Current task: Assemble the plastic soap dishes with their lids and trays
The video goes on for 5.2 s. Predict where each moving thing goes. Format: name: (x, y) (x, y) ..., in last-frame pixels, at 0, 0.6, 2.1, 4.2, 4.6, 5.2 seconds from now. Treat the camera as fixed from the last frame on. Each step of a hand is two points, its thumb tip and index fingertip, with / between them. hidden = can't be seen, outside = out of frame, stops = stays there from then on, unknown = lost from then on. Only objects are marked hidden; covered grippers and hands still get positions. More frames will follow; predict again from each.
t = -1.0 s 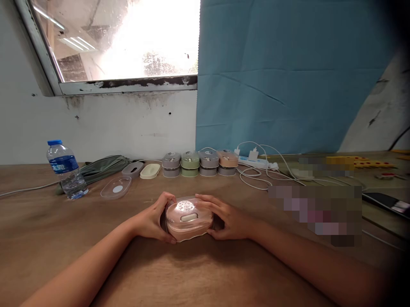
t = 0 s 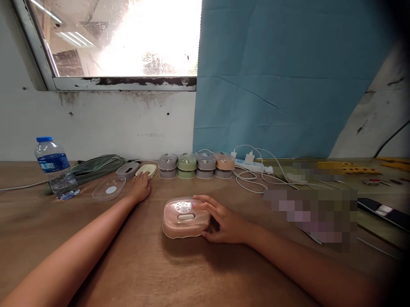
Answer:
pink soap dish: (186, 221) (188, 219) (149, 178) (149, 172) stops
clear plastic lid: (186, 210) (188, 208) (147, 170) (149, 165) stops
cream soap tray: (146, 171) (133, 209) (125, 217) (125, 217) (154, 219) (193, 221)
gray slotted soap dish: (128, 169) (128, 169) (128, 169) (192, 209) (195, 199) (194, 203)
left hand: (150, 184)/(150, 174) (140, 223)/(141, 216) (152, 184)/(141, 170) (168, 220)/(170, 209) unknown
right hand: (205, 234)/(193, 208) (205, 232)/(195, 207) (211, 231)/(202, 216) (208, 229)/(197, 212) (207, 214)/(201, 203) (203, 217)/(198, 202)

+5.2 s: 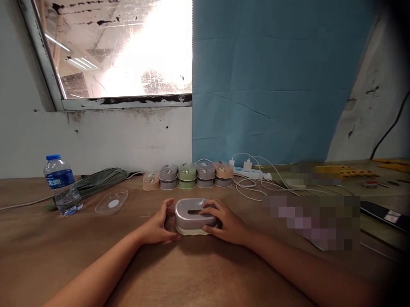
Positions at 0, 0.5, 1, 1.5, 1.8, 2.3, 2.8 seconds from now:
cream soap tray: (194, 230) (187, 220) (190, 220) (189, 219) (186, 221) hidden hidden
gray slotted soap dish: (195, 214) (194, 217) (193, 218) (193, 217) (192, 220) stops
clear plastic lid: (112, 202) (112, 202) (115, 202) (142, 191) (175, 206) (189, 213) (190, 212)
left hand: (179, 239)/(175, 199) (169, 217)/(171, 206) (122, 207)/(123, 202) (147, 194)/(138, 186) (165, 196)/(159, 195) (178, 220)/(179, 200) (180, 222)/(180, 202)
right hand: (205, 227)/(200, 212) (206, 237)/(194, 213) (206, 235)/(195, 214) (207, 234)/(197, 207) (206, 235)/(200, 200) (207, 235)/(200, 207) (206, 234)/(207, 213)

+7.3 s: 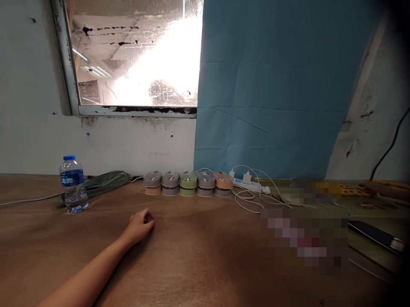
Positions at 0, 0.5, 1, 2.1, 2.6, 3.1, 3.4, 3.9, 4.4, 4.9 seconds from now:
gray slotted soap dish: (152, 181) (152, 181) (152, 181) (156, 180) (165, 196) (183, 228) (182, 227) (182, 233) stops
clear plastic lid: (152, 176) (152, 176) (152, 176) (156, 175) (166, 192) (183, 220) (183, 219) (170, 218) (162, 212) (165, 213)
left hand: (151, 222)/(152, 221) (152, 222)/(152, 219) (151, 223)/(153, 220) (161, 183)/(150, 172) unknown

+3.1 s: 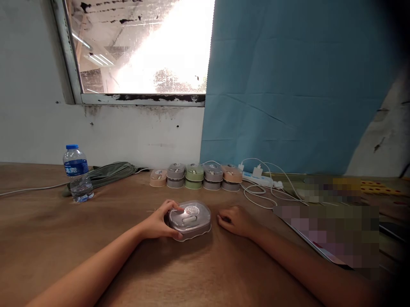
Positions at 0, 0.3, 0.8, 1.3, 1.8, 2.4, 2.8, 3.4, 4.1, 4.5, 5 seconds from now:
gray slotted soap dish: (190, 223) (190, 222) (191, 229) (191, 229) (192, 229) (192, 228) (192, 228) (192, 227) (190, 209) (141, 165) (145, 175)
clear plastic lid: (190, 214) (190, 213) (177, 211) (167, 204) (171, 206) (131, 195) (125, 196) (121, 198) stops
left hand: (179, 240)/(181, 213) (178, 239)/(181, 214) (179, 222)/(179, 212) (162, 206)/(166, 198) (165, 221)/(166, 222) (130, 208)/(133, 207) (120, 208)/(123, 208) (156, 209)/(156, 196) (184, 218)/(188, 210) (143, 171)/(138, 167) (144, 184)/(142, 182)
right hand: (219, 217)/(226, 225) (218, 222)/(224, 229) (215, 236)/(205, 232) (217, 233)/(206, 229) (217, 235)/(208, 229) (217, 233)/(209, 229) (218, 233)/(208, 228) (217, 231)/(206, 225) (212, 232)/(203, 231) stops

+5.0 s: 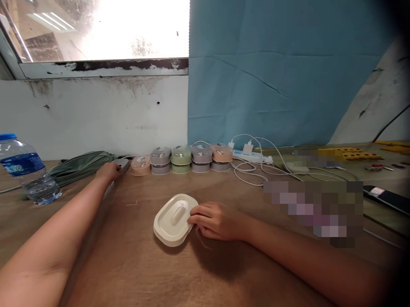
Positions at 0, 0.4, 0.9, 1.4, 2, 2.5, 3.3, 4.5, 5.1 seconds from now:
pink soap dish: (141, 167) (141, 167) (141, 167) (143, 167) (149, 195) (159, 199) (179, 207) (181, 214) (174, 220)
clear plastic lid: (141, 160) (141, 160) (141, 160) (142, 161) (148, 185) (158, 188) (179, 195) (180, 200) (148, 188)
cream soap tray: (176, 219) (175, 219) (174, 220) (176, 222) (188, 203) (189, 200) (134, 179) (131, 168) (131, 168)
clear plastic lid: (93, 194) (93, 194) (96, 185) (86, 192) stops
right hand: (199, 223)/(190, 224) (199, 223)/(190, 224) (199, 223)/(189, 223) (199, 222)/(192, 223) (207, 207)/(203, 211) (212, 202)/(205, 204) (203, 215)/(185, 206) (204, 215)/(188, 204) (200, 224)/(185, 220)

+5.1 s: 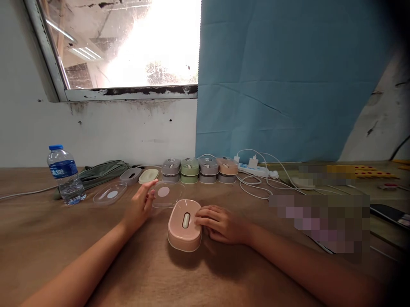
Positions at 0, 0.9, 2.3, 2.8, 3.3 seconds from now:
pink soap dish: (185, 224) (185, 224) (185, 225) (188, 225) (184, 214)
clear plastic lid: (165, 193) (137, 180) (113, 190) (110, 193) (110, 193)
left hand: (154, 193)/(157, 182) (143, 190)/(146, 189) (124, 197)/(124, 191) (194, 267)/(205, 236) (185, 233)/(191, 219)

